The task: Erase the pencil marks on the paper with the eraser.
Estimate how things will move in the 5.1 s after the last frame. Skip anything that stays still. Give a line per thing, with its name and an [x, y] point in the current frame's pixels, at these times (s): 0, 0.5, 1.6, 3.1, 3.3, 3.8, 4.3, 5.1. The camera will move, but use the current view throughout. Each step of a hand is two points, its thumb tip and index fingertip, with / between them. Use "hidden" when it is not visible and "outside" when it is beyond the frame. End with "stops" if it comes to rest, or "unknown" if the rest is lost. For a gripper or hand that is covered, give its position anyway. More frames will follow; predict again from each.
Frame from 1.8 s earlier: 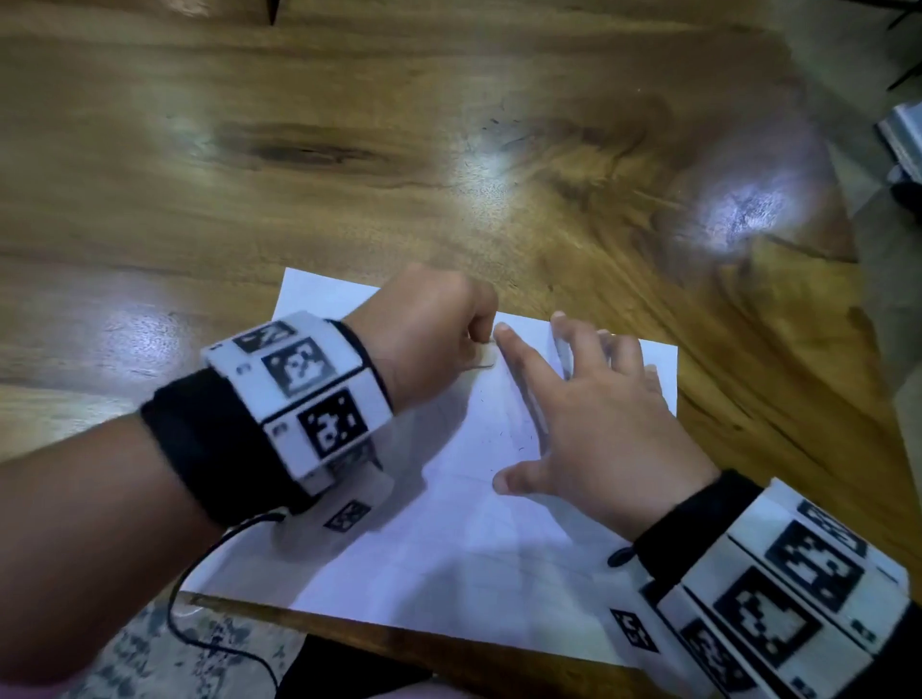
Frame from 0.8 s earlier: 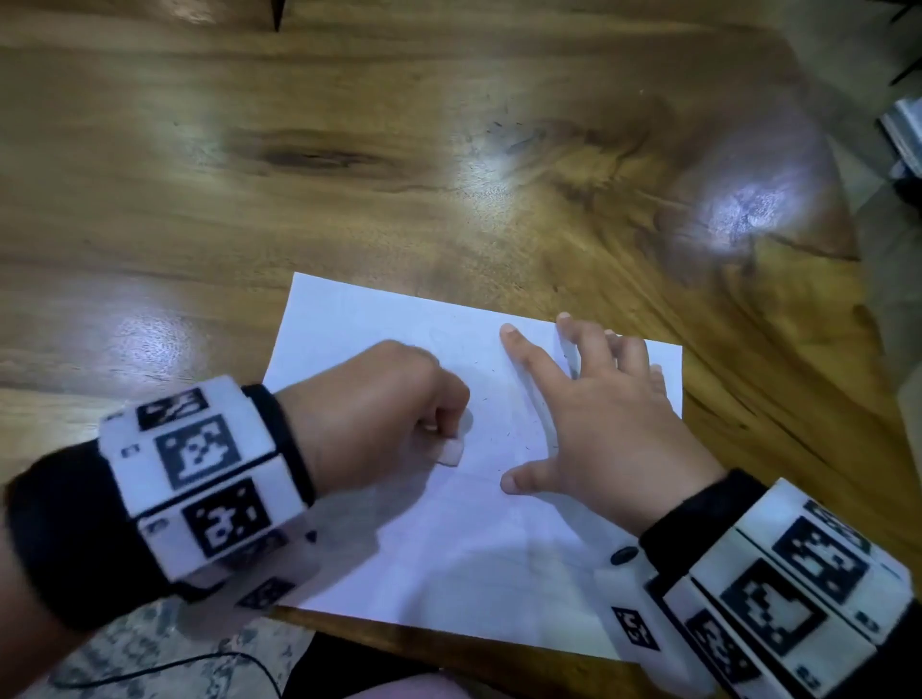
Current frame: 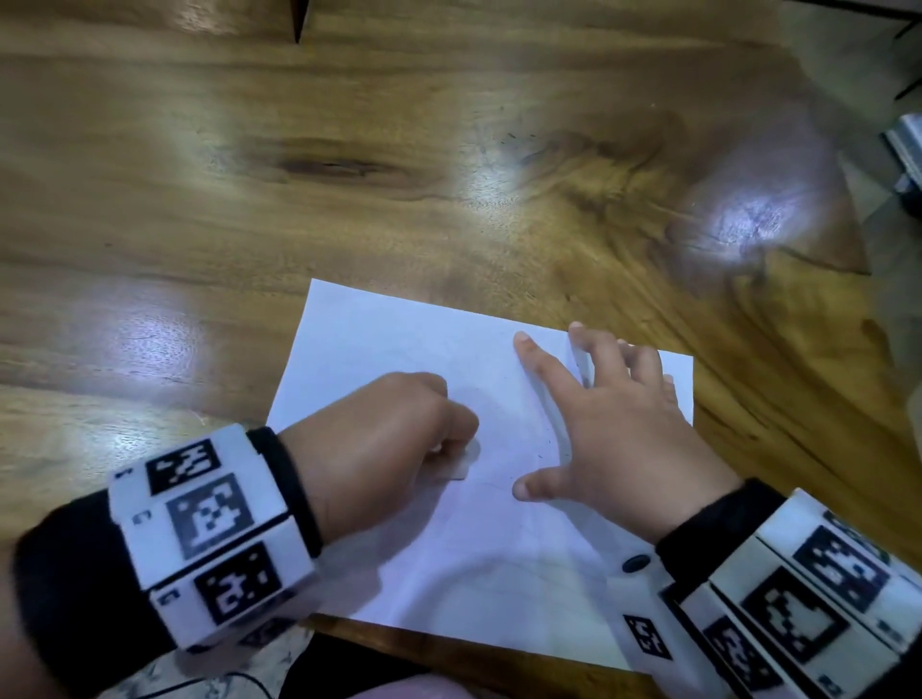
small white eraser: [455, 466] [455, 373] [447, 340] [439, 424] [409, 356] [456, 454] [402, 412] [431, 420]
left hand: [457, 458]/[443, 462] [457, 369]/[461, 360] [454, 325]/[452, 323] [442, 418]/[438, 420] [417, 343]/[421, 341] [443, 436]/[444, 447] [423, 405]/[400, 415] [433, 407]/[433, 411]
right hand: [500, 489]/[516, 324] [458, 465]/[480, 308] [459, 466]/[481, 309] [459, 466]/[481, 309] [457, 465]/[479, 309] [461, 468]/[480, 310] [435, 477]/[446, 322] [432, 468]/[446, 314]

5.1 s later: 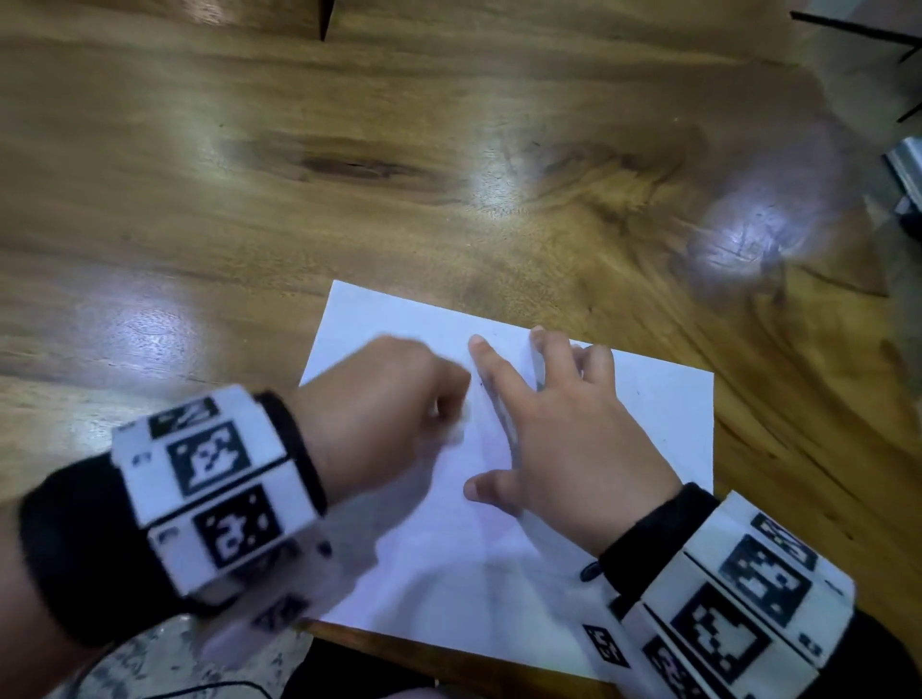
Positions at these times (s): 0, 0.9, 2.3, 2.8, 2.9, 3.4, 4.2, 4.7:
small white eraser: [452, 428] [436, 431] [478, 476] [434, 356] [437, 427] [421, 463] [385, 317] [381, 341]
left hand: [455, 416]/[454, 419] [450, 422]/[443, 414] [479, 458]/[478, 458] [442, 350]/[440, 347] [447, 413]/[426, 419] [416, 458]/[405, 461] [384, 311]/[384, 304] [388, 331]/[382, 325]
right hand: [451, 477]/[470, 322] [451, 485]/[466, 322] [493, 527]/[486, 333] [492, 526]/[484, 332] [493, 524]/[483, 331] [492, 523]/[485, 330] [439, 471]/[458, 317] [438, 485]/[408, 317]

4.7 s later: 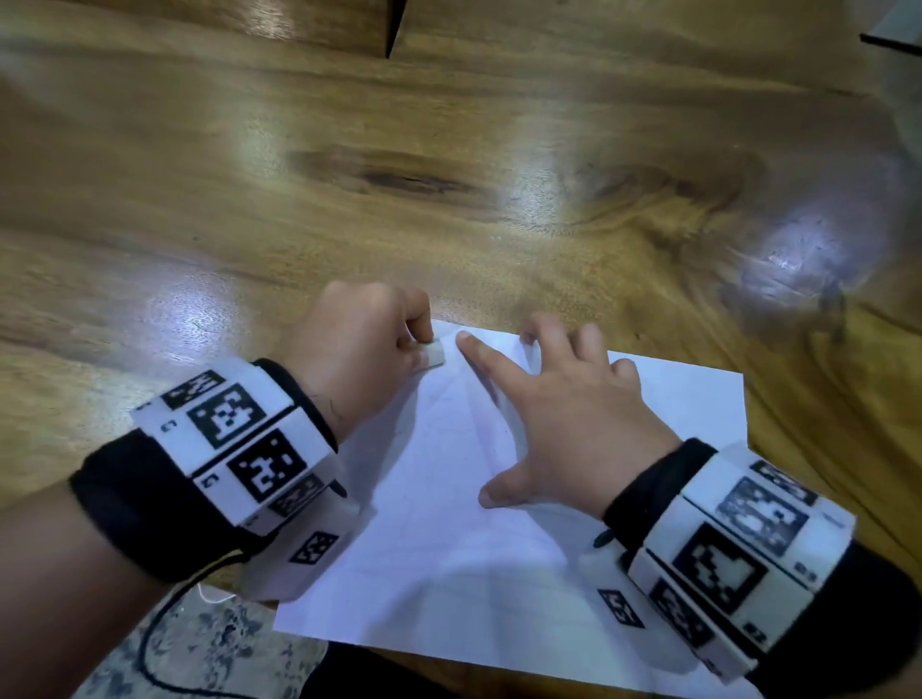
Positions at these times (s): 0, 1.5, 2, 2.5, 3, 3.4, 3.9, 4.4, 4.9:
small white eraser: [429, 355] [408, 401] [433, 349] [444, 385] [441, 453] [436, 358] [448, 416] [448, 483] [470, 396]
left hand: [437, 345]/[430, 338] [422, 400]/[413, 391] [445, 338]/[432, 333] [458, 368]/[448, 376] [464, 446]/[450, 438] [442, 344]/[434, 344] [459, 407]/[442, 427] [459, 470]/[438, 473] [474, 384]/[470, 378]
right hand: [475, 501]/[457, 332] [459, 501]/[457, 330] [480, 487]/[449, 336] [481, 487]/[448, 336] [504, 441]/[399, 334] [511, 436]/[411, 324] [514, 437]/[411, 325] [516, 436]/[413, 324] [524, 437]/[434, 337]

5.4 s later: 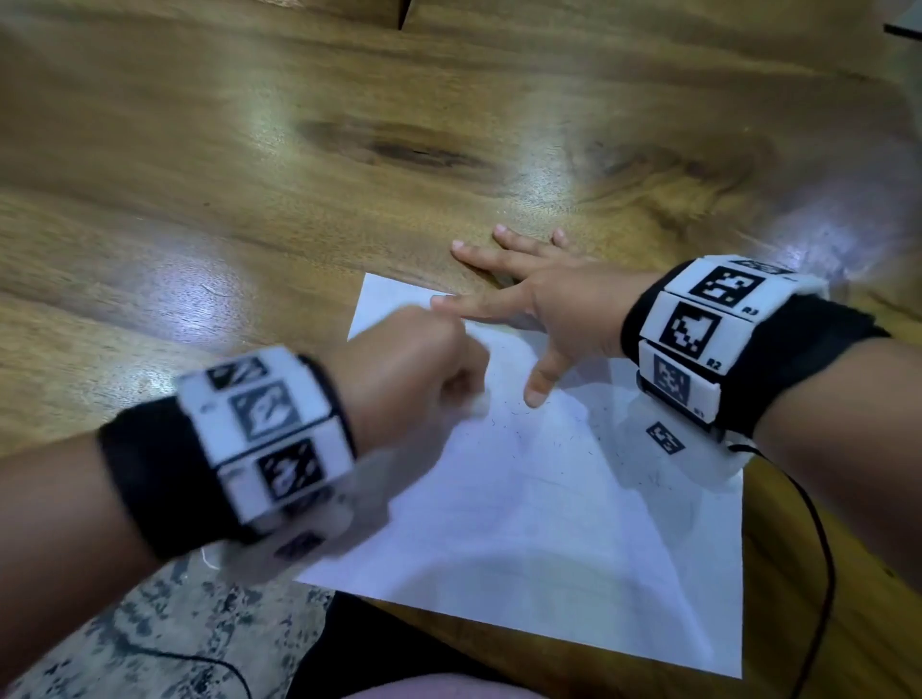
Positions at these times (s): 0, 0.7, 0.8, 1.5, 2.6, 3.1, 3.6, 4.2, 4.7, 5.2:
small white eraser: [474, 402] [455, 428] [453, 348] [427, 421] [458, 412] [425, 432] [420, 365] [432, 324] [447, 326] [472, 355]
left hand: [479, 397]/[467, 403] [452, 414]/[454, 418] [457, 342]/[455, 341] [434, 407]/[430, 409] [463, 405]/[444, 413] [430, 440]/[405, 445] [437, 358]/[433, 347] [445, 324]/[428, 314] [450, 303]/[445, 315] [486, 331]/[471, 340]
right hand: [528, 407]/[433, 304] [527, 406]/[432, 296] [527, 405]/[433, 296] [525, 405]/[434, 295] [525, 411]/[433, 302] [528, 407]/[432, 297] [504, 384]/[403, 300] [508, 382]/[413, 294] [507, 382]/[420, 297] [506, 384]/[423, 313]

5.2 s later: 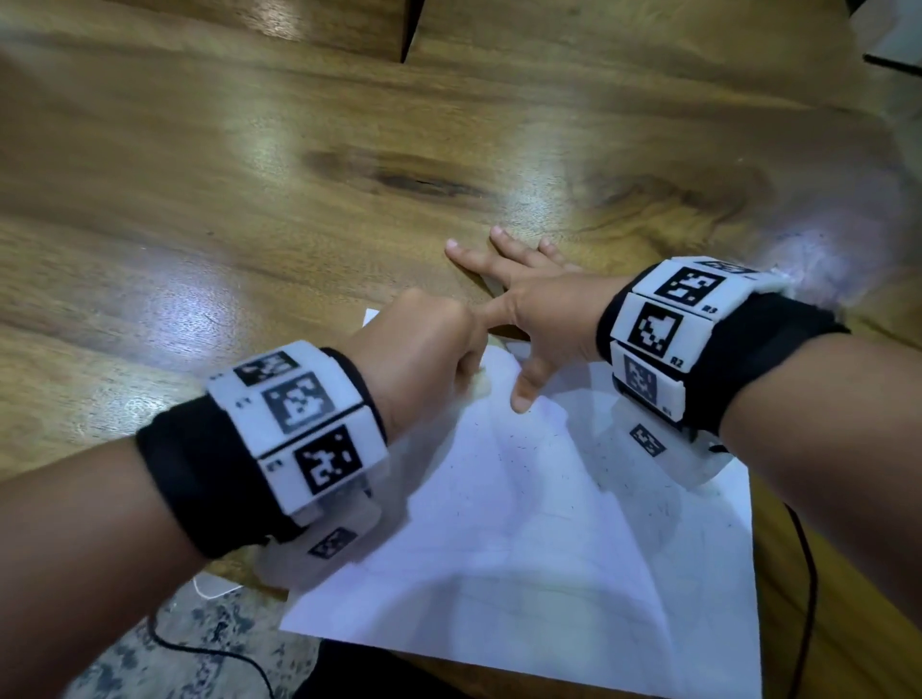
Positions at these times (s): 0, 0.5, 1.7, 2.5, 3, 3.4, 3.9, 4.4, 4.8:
small white eraser: [477, 385] [409, 484] [396, 470] [394, 448] [380, 444] [382, 392] [385, 417] [388, 426] [393, 416]
white sheet of paper: [539, 504] [539, 498] [536, 501] [530, 507] [532, 503] [533, 500] [539, 496] [521, 533] [524, 532]
left hand: [491, 361]/[475, 370] [416, 466]/[403, 464] [414, 462]/[397, 462] [406, 451]/[398, 437] [397, 438]/[377, 437] [389, 390]/[383, 376] [401, 415]/[393, 397] [410, 424]/[410, 386] [414, 410]/[412, 381]
right hand: [511, 413]/[426, 341] [514, 408]/[416, 322] [510, 408]/[414, 321] [477, 441]/[402, 315] [485, 452]/[404, 317] [485, 456]/[397, 333] [476, 437]/[479, 329] [477, 404]/[484, 356] [462, 428]/[486, 340]

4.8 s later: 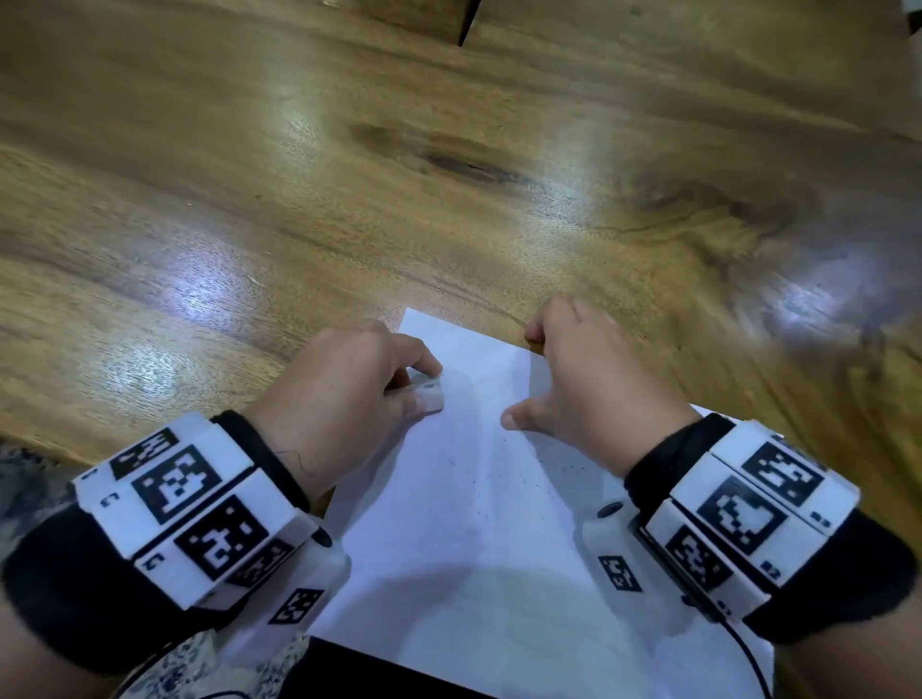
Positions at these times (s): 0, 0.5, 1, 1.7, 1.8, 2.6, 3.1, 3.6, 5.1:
small white eraser: [428, 395] [432, 391] [452, 332] [424, 381] [413, 414] [441, 438] [474, 387] [473, 358] [414, 409]
white sheet of paper: [550, 523] [545, 526] [563, 447] [565, 459] [562, 461] [576, 459] stops
left hand: [450, 390]/[449, 362] [452, 387]/[454, 364] [461, 327]/[472, 307] [439, 379]/[432, 369] [430, 413]/[427, 400] [448, 435]/[447, 430] [487, 385]/[478, 384] [484, 355]/[482, 346] [432, 410]/[424, 399]
right hand: [492, 415]/[523, 330] [506, 369]/[525, 359] [546, 299]/[554, 290] [515, 375]/[479, 280] [514, 375]/[479, 277] [511, 376]/[468, 286] [513, 381]/[466, 292] [509, 400]/[470, 287] [517, 425]/[471, 288]

